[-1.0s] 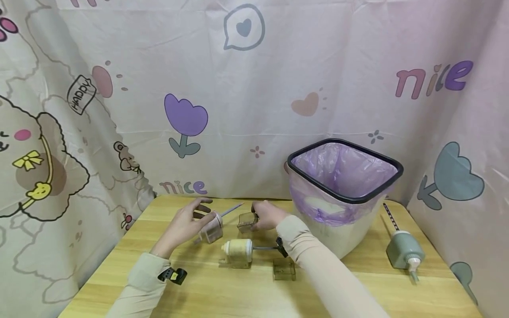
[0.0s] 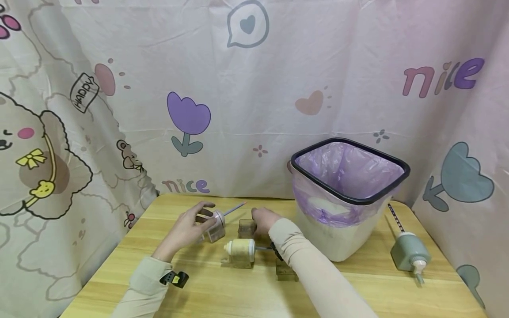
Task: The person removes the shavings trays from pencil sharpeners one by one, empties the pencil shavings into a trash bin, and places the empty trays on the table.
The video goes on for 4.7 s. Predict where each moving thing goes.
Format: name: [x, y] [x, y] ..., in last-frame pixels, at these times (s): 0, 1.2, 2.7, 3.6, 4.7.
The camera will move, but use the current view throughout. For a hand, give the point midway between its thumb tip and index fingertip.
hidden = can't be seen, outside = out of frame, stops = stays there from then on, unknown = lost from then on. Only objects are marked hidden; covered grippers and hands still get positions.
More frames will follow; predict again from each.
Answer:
left hand: [210, 214] [215, 215] [251, 236] [268, 261] [277, 273]
right hand: [247, 231] [250, 216] [302, 244] [386, 249] [403, 238]

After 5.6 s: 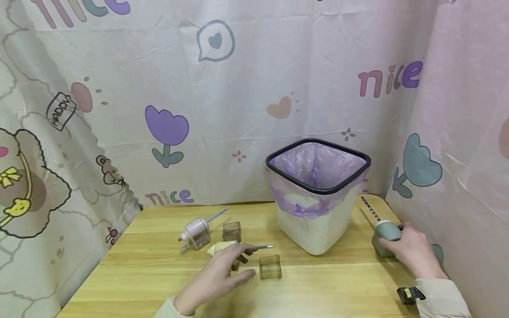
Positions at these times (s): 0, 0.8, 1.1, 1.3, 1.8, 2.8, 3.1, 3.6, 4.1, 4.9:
green pencil sharpener with blue pencil: [387, 238] [398, 229] [399, 221] [402, 216] [413, 210] [399, 215] [389, 219] [365, 228] [341, 236] [316, 246]
gray-green transparent shavings tray: hidden hidden hidden hidden [389, 210] [373, 213] [362, 218] [342, 232] [321, 244] [299, 255]
left hand: [252, 263] [250, 261] [250, 256] [250, 255] [250, 247] [261, 238] [265, 239] [274, 242] [281, 247] [291, 254]
right hand: [390, 236] [407, 226] [408, 217] [410, 213] [421, 208] [399, 211] [389, 216] [361, 224] [336, 234] [308, 243]

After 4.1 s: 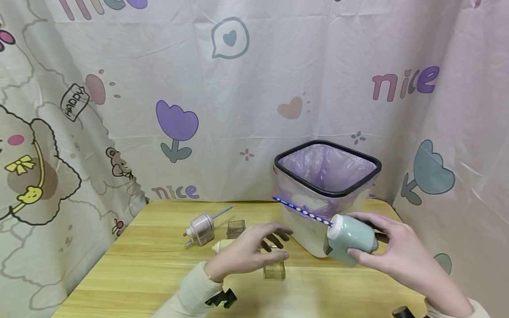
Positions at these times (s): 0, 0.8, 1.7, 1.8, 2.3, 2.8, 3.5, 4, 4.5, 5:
green pencil sharpener with blue pencil: [351, 239] [325, 248] [314, 252] [312, 252] [312, 253] [315, 255] [316, 256] [320, 257] [331, 254] [342, 253]
gray-green transparent shavings tray: [328, 246] [306, 257] [295, 260] [294, 260] [294, 261] [296, 261] [296, 262] [297, 262] [300, 260] [298, 255]
left hand: [287, 247] [297, 256] [300, 258] [299, 258] [298, 261] [298, 261] [297, 264] [297, 263] [291, 260] [286, 257]
right hand: [344, 237] [316, 245] [304, 249] [304, 248] [309, 253] [312, 254] [313, 257] [319, 257] [328, 254] [339, 252]

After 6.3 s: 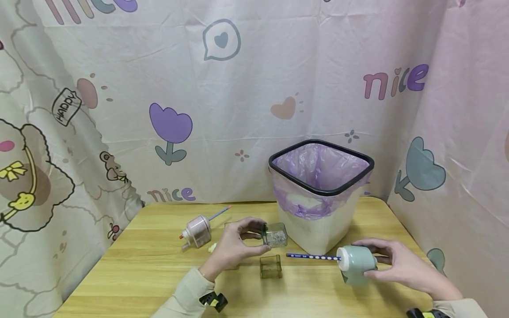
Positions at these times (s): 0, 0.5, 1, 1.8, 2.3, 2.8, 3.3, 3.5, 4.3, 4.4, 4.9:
gray-green transparent shavings tray: [275, 235] [273, 233] [273, 231] [270, 226] [269, 221] [265, 214] [261, 202] [261, 197] [266, 180] [265, 177] [266, 168]
left hand: [264, 239] [261, 236] [261, 235] [258, 231] [256, 225] [252, 217] [249, 205] [248, 200] [254, 181] [255, 179] [256, 171]
right hand: [357, 261] [359, 263] [359, 263] [357, 262] [358, 262] [364, 244] [373, 215] [374, 205] [366, 159] [364, 159] [362, 162]

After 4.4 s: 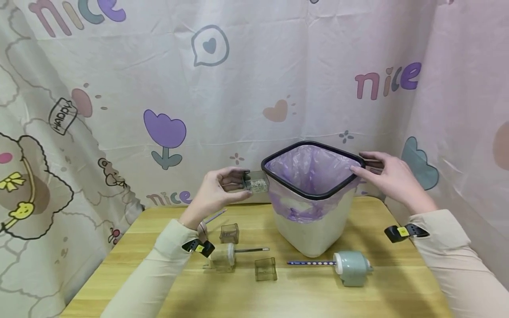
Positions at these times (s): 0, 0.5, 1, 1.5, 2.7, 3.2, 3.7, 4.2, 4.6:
gray-green transparent shavings tray: [255, 182] [257, 173] [261, 167] [264, 163] [282, 164] [288, 163] [292, 163] [294, 162] [299, 163]
left hand: [245, 184] [246, 176] [251, 170] [254, 166] [278, 165] [283, 164] [288, 157] [289, 159] [292, 161]

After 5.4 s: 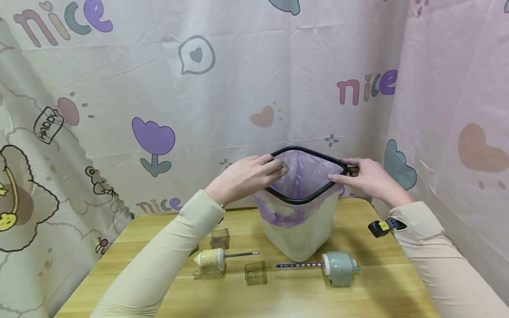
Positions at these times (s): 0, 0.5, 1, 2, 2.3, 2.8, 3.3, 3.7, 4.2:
gray-green transparent shavings tray: [281, 168] [277, 167] [268, 173] [253, 200] [252, 209] [255, 227] [262, 248] [269, 265] [277, 284]
left hand: [273, 169] [274, 167] [258, 172] [243, 204] [241, 214] [244, 233] [253, 254] [259, 272] [267, 290]
right hand: [333, 169] [334, 168] [334, 168] [335, 167] [335, 167] [337, 169] [346, 185] [346, 192] [345, 196]

